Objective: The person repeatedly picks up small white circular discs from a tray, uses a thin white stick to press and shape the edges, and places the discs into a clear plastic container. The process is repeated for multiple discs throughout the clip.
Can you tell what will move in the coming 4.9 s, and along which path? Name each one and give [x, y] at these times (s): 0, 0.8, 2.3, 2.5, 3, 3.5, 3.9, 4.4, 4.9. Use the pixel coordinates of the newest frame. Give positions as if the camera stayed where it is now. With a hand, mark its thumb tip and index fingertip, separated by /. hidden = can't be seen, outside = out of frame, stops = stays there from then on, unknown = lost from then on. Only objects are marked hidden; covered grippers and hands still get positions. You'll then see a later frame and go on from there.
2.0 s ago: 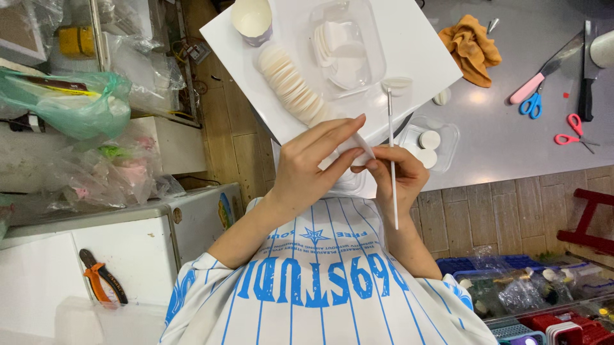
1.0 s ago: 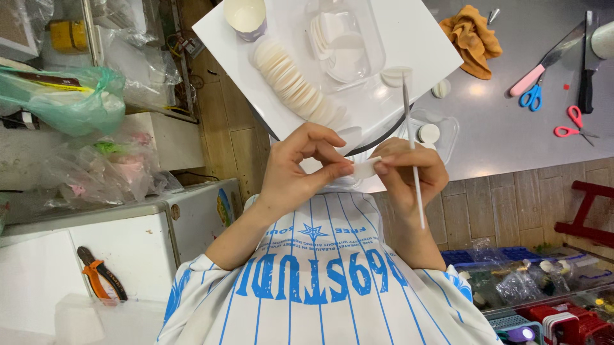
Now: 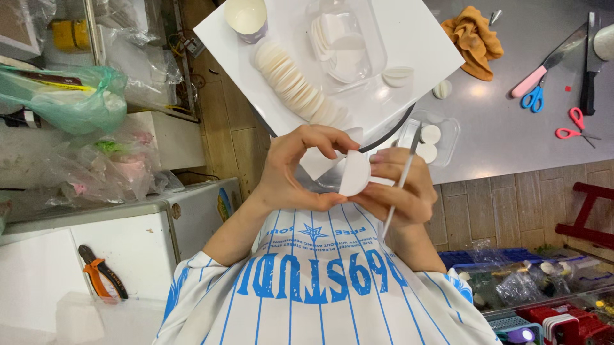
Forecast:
thin white brush: [402, 180] [351, 171] [376, 125] [375, 127] [428, 163] [418, 88] [423, 124] [416, 113] [429, 118]
white folded disc: [355, 173] [314, 165] [284, 137] [292, 144] [296, 136] [273, 145] [296, 149] [310, 154] [321, 154]
white folded disc piece: [397, 77] [397, 77] [397, 77] [397, 77] [397, 77] [392, 78] [401, 108] [395, 103] [404, 108]
left hand: [344, 199]/[332, 158] [294, 178]/[312, 156] [254, 144]/[273, 131] [260, 148]/[282, 139] [270, 142]/[288, 133] [251, 151]/[268, 135] [272, 153]/[290, 141] [286, 157]/[307, 149] [298, 157]/[317, 145]
right hand: [348, 193]/[369, 183] [319, 183]/[321, 170] [334, 141]/[322, 136] [335, 142]/[323, 137] [382, 143]/[371, 125] [395, 100]/[402, 78] [406, 117]/[405, 110] [406, 110]/[402, 104] [412, 115]/[409, 112]

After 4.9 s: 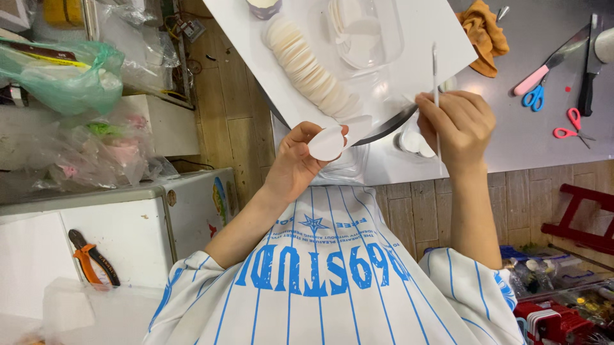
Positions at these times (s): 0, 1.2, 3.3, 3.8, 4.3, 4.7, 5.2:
thin white brush: [437, 110] [381, 168] hidden [407, 134] [420, 169] [377, 178] [425, 161]
white folded disc: [327, 144] [348, 150] [293, 144] [310, 134] [311, 138] [351, 193] [401, 156]
white folded disc piece: [413, 100] [355, 145] hidden hidden hidden hidden hidden
left hand: [304, 146]/[323, 134] [334, 167]/[342, 146] [284, 140]/[285, 125] [298, 132]/[304, 115] [302, 135]/[308, 119] [342, 180]/[342, 165] [331, 91]/[329, 82]
right hand: [420, 107]/[418, 103] [360, 157]/[359, 161] unknown

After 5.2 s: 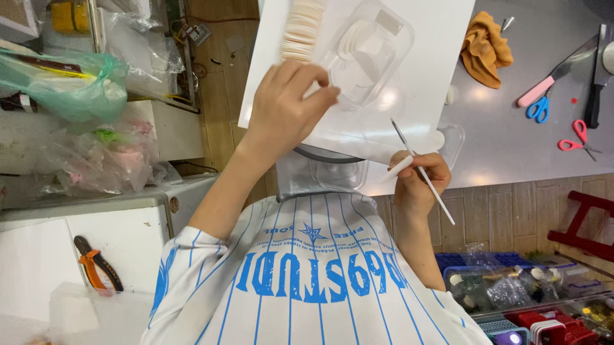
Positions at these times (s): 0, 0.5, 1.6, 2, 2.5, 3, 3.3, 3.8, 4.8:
thin white brush: [423, 172] [421, 173] [411, 171] [412, 171] [411, 170] [410, 170] [416, 167] [446, 150] [445, 151]
white folded disc: [399, 167] [391, 168] [380, 165] [380, 165] [380, 164] [378, 163] [385, 159] [401, 123] [404, 125]
left hand: [329, 101]/[328, 93] [322, 59]/[325, 58] [340, 59]/[346, 56] [346, 50]/[349, 57] [344, 53]/[348, 60] [345, 54]/[350, 60] [358, 58]/[349, 54] [381, 122]/[373, 125] [386, 128]/[374, 130]
right hand: [405, 173]/[409, 163] [398, 170]/[405, 163] [387, 164]/[395, 159] [388, 164]/[394, 159] [386, 162]/[394, 160] [386, 163]/[393, 158] [394, 156]/[402, 152] [408, 126]/[421, 119] [410, 125]/[424, 119]

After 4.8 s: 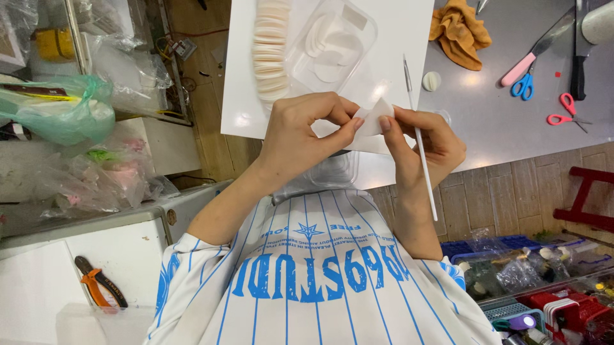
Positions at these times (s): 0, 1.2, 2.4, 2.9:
thin white brush: [420, 140] [409, 148] [396, 141] [414, 151]
white folded disc: [376, 118] [375, 130] [372, 148] [381, 145]
small white disc piece: [361, 114] [368, 129] hidden hidden
left hand: [358, 122]/[346, 125] [366, 139]/[354, 109] [359, 170]/[371, 117] [325, 96]/[326, 77]
right hand: [384, 118]/[397, 110] [377, 139]/[392, 134] [376, 142]/[379, 135] [388, 147]/[395, 138]

